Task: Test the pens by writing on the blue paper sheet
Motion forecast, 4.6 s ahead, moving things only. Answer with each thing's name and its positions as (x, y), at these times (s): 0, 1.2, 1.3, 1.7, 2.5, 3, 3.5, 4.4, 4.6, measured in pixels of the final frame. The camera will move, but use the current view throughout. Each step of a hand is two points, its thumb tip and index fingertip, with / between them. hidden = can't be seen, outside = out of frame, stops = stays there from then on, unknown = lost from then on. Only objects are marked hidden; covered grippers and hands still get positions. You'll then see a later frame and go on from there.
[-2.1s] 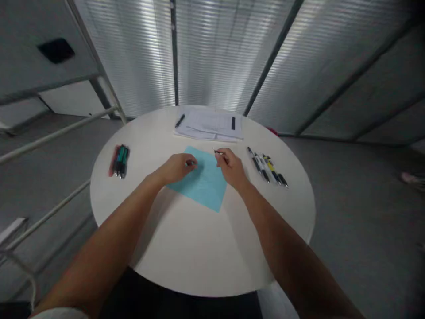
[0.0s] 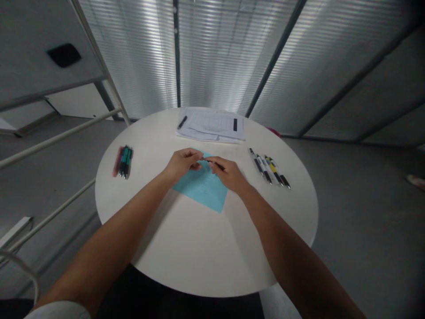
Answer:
left hand: (204, 155)/(202, 157) (203, 153)/(200, 156) (204, 155)/(201, 158) (206, 159)/(203, 162) (206, 164)/(204, 166) (196, 162)/(196, 153) (191, 165)/(191, 163) (201, 160)/(200, 158) (204, 162)/(202, 160)
right hand: (210, 164)/(203, 161) (210, 165)/(203, 160) (210, 165)/(202, 160) (209, 166)/(204, 163) (208, 170)/(208, 167) (209, 164)/(204, 161) (210, 163)/(207, 160) (211, 164)/(204, 158) (210, 165)/(203, 159)

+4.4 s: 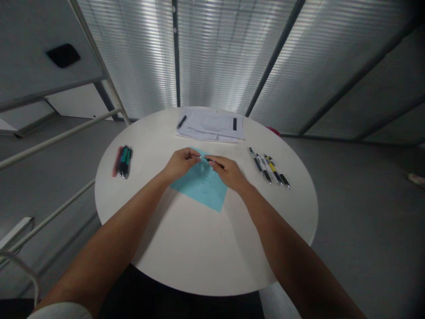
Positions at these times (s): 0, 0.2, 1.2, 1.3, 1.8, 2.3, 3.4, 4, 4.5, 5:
left hand: (201, 159)/(199, 157) (203, 161)/(202, 159) (203, 164)/(203, 163) (203, 164)/(203, 163) (206, 166)/(205, 165) (205, 161)/(200, 169) (206, 168)/(204, 167) (209, 167)/(206, 165) (205, 164)/(203, 164) (204, 166)/(203, 164)
right hand: (210, 163)/(203, 157) (210, 164)/(203, 158) (208, 166)/(202, 163) (208, 166)/(202, 163) (208, 167)/(207, 166) (208, 168)/(206, 165) (208, 170)/(209, 169) (212, 170)/(213, 165) (211, 167)/(205, 167) (209, 170)/(211, 170)

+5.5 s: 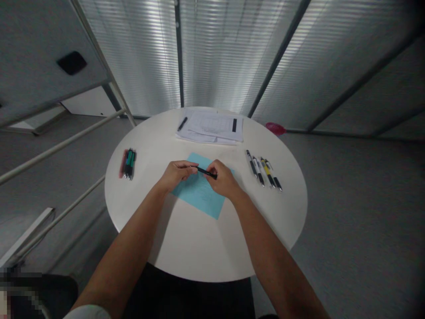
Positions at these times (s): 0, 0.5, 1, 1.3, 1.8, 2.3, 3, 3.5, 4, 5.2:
black pen: (207, 173) (207, 171) (206, 173) (202, 168) (203, 168) (203, 166) (202, 166) (202, 164) (200, 163) (222, 159)
left hand: (197, 170)/(198, 166) (197, 168)/(198, 166) (196, 168)/(198, 165) (195, 166)/(197, 163) (194, 163)/(195, 162) (193, 161)/(194, 159) (191, 159)/(191, 158) (189, 157)/(188, 156) (188, 156)/(187, 157) (186, 163)/(189, 161)
right hand: (205, 175)/(207, 173) (202, 175)/(202, 170) (201, 175)/(204, 172) (204, 169)/(204, 174) (203, 170)/(203, 169) (204, 169)/(204, 168) (203, 169)/(203, 168) (204, 168)/(205, 164) (206, 164)/(205, 168) (244, 152)/(230, 157)

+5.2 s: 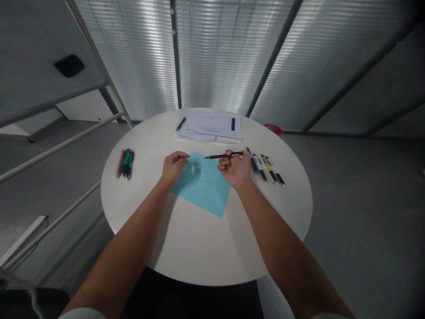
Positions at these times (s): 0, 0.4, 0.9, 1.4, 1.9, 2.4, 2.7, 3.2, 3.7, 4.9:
black pen: (223, 156) (229, 152) (230, 158) (226, 156) (215, 164) (226, 158) (228, 160) (235, 154) (239, 158) hidden
left hand: (186, 161)/(189, 159) (187, 162)/(190, 161) (186, 162)/(189, 161) (185, 161)/(189, 160) (187, 162)/(190, 162) (187, 162)/(191, 162) (187, 162)/(191, 163) (187, 163)/(191, 163) (187, 163)/(191, 163) (161, 157)/(157, 151)
right hand: (244, 148)/(231, 153) (254, 141)/(232, 151) (251, 142)/(237, 157) (219, 151)/(218, 153) (206, 166)/(206, 170) (220, 155)/(220, 164) (225, 154)/(230, 144) (233, 156)/(237, 139) (244, 161)/(243, 153) (248, 161)/(244, 160)

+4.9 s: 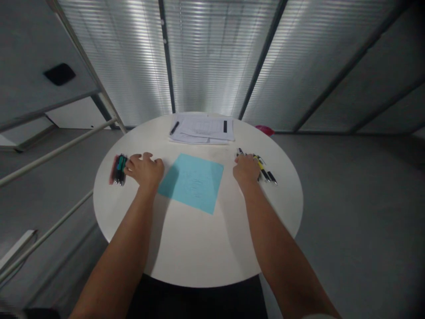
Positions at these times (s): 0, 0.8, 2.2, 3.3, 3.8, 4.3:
green pen with black grip: (122, 167) (126, 162) (194, 160) (200, 158) stops
left hand: (156, 161)/(151, 156) (146, 162)/(139, 162) (187, 164)/(193, 162) (187, 156)/(187, 157) stops
right hand: (241, 162)/(237, 161) (227, 161)/(225, 159) (214, 157)/(211, 163) (218, 151)/(217, 163) stops

